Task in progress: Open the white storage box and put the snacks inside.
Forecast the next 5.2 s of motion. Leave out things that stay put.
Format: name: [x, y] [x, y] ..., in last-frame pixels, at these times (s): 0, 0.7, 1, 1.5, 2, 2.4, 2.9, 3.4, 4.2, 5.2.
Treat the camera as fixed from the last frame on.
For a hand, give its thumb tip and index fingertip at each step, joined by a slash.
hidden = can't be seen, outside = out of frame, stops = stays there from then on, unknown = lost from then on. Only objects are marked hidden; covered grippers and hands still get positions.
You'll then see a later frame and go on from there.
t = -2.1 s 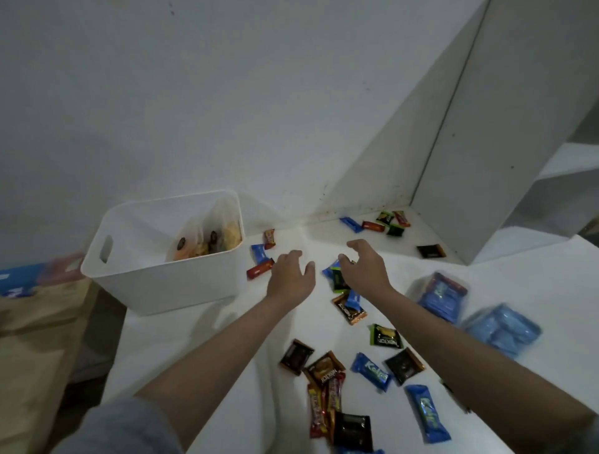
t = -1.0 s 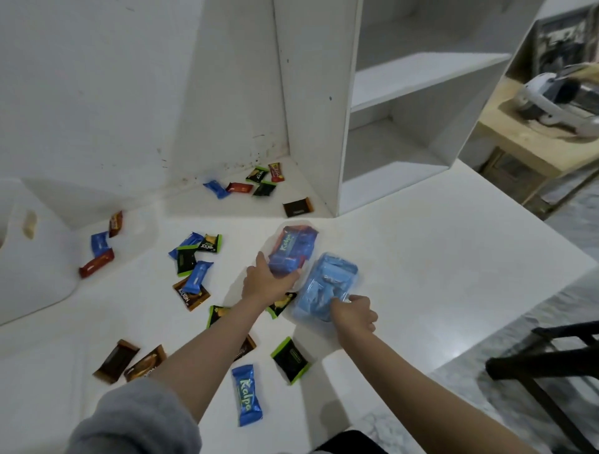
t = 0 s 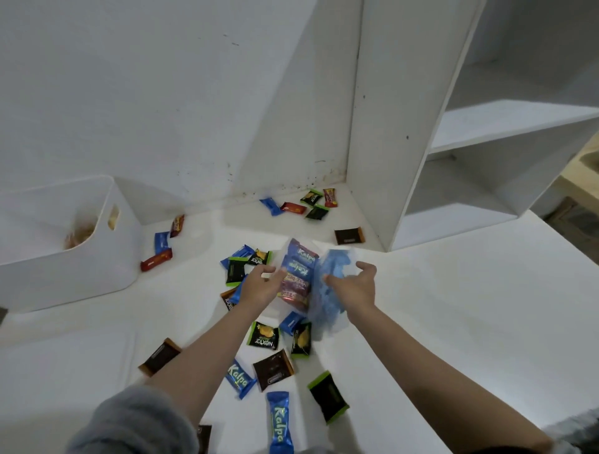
clear tub of red and blue snack bars: [298, 274] [285, 268] [274, 270] [213, 270] [42, 298] outside [10, 264] hidden hidden hidden
clear tub of light blue snack packets: [329, 288] [322, 272] [313, 272] [250, 249] [30, 242] outside [13, 230] [37, 253] [32, 245] [32, 245]
left hand: [284, 266]/[278, 273] [272, 255]/[264, 265] [260, 259]/[256, 270] [177, 261]/[181, 267] outside outside outside [7, 266]/[9, 259] [25, 251]/[14, 234] outside/[172, 405]
right hand: [324, 274]/[356, 264] [306, 270]/[343, 273] [307, 271]/[329, 270] [249, 242]/[274, 236] [23, 222]/[55, 226] outside/[5, 201] [7, 222]/[26, 233] [26, 250]/[34, 254] [58, 223]/[82, 210] [244, 448]/[289, 383]

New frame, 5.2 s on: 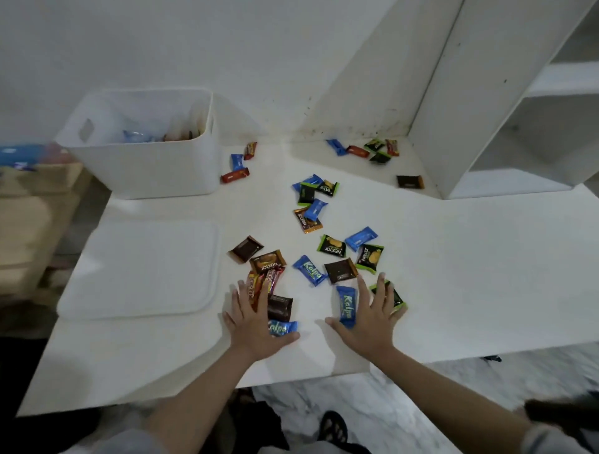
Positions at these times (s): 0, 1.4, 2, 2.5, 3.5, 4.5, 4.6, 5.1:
handful of dark brown, red and blue snacks: [274, 305] [249, 214] [145, 106] hidden hidden hidden hidden hidden
handful of Kalpa and Nextar snacks: [352, 279] [315, 212] [184, 107] hidden hidden hidden hidden hidden
handful of blue Kalpa, red and brown snacks: [273, 265] [273, 265] [273, 265] [273, 265] [286, 241] [248, 196] [226, 173] [145, 102]
handful of green-black and blue snacks: [314, 191] [314, 191] [314, 191] [314, 191] [311, 185] [290, 157] [265, 135] [165, 91]
left hand: [302, 333]/[263, 280] [268, 204]/[248, 205] [154, 82]/[141, 105] [174, 132]/[168, 130] [304, 231]/[292, 224] [246, 191]/[238, 184] [223, 168]/[212, 161] [135, 87]/[131, 101]
right hand: [324, 316]/[357, 282] [301, 215]/[311, 207] [155, 93]/[174, 101] [210, 119]/[215, 117] [305, 219]/[302, 183] [282, 169]/[287, 165] [255, 150]/[260, 139] [157, 114]/[167, 100]

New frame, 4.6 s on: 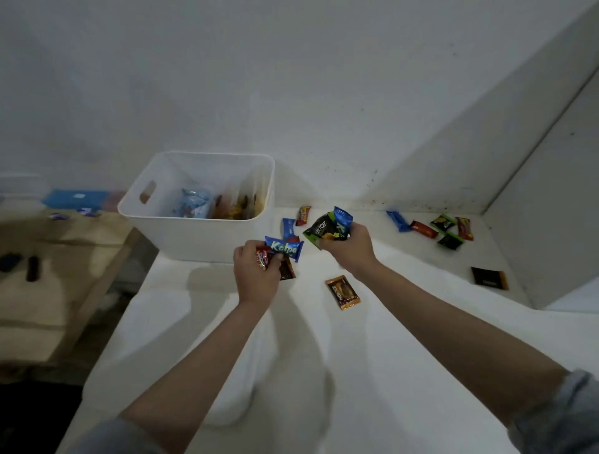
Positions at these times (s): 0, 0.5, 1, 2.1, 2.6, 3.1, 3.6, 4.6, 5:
handful of blue Kalpa, red and brown snacks: [279, 255] [204, 172] hidden hidden hidden hidden hidden hidden hidden
handful of green-black and blue snacks: [329, 227] [228, 169] hidden hidden hidden hidden hidden hidden hidden
handful of small red, blue and brown bars: [293, 225] [293, 225] [293, 225] [304, 218] [320, 224] [339, 230] [242, 181] hidden hidden
handful of red, green and black snacks: [445, 230] [445, 230] [445, 230] [442, 223] [433, 233] [414, 239] [265, 177] hidden hidden
brown Nextar packet and blue bar: [343, 292] [343, 292] [343, 292] [343, 292] [343, 292] [343, 292] [343, 292] [343, 292] [353, 277]
left hand: [278, 257]/[267, 248] [201, 164]/[194, 175] [220, 192]/[223, 203] [338, 235]/[303, 214] [331, 234]/[321, 230] [337, 234]/[337, 234] [228, 177]/[232, 188] [296, 254]/[291, 239] [367, 290]/[350, 263]
right hand: [317, 243]/[324, 232] [218, 194]/[230, 177] [256, 165]/[262, 175] [412, 228]/[452, 213] [419, 239]/[434, 238] [403, 247]/[413, 251] [251, 174]/[270, 177] [350, 221]/[359, 224] [380, 247]/[401, 237]

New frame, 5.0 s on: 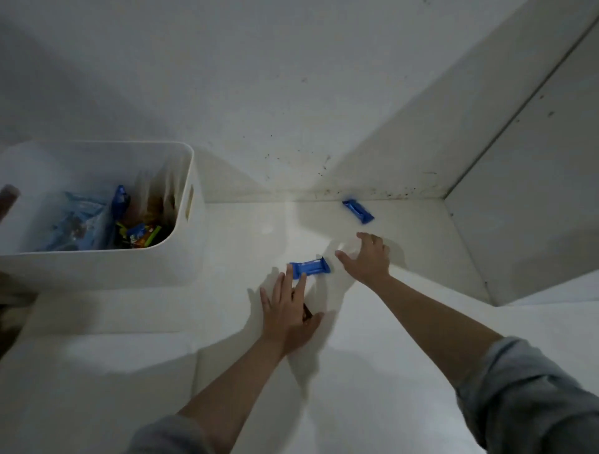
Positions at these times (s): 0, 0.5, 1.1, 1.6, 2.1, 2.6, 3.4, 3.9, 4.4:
white storage box lid: [94, 393] [94, 393] [94, 393] [94, 393] [94, 393] [98, 433] [68, 246] [77, 201] [94, 195]
brown Nextar packet and blue bar: [307, 286] [300, 280] [253, 284] [139, 222] hidden hidden hidden hidden hidden
small blue snack bar: [358, 211] [345, 219] [296, 231] [123, 210] hidden hidden hidden hidden hidden
left hand: [322, 310]/[302, 274] [300, 282]/[293, 279] [235, 273]/[237, 283] [83, 180]/[83, 180] [43, 355]/[16, 344] outside outside [6, 226]/outside [11, 204]/outside
right hand: [337, 251]/[360, 235] [341, 236]/[350, 224] [304, 238]/[297, 235] [124, 194]/[142, 180] [176, 359]/[199, 341] [169, 418]/[209, 399] [148, 244]/[187, 219] [134, 204]/[168, 180] [152, 199]/[186, 179]

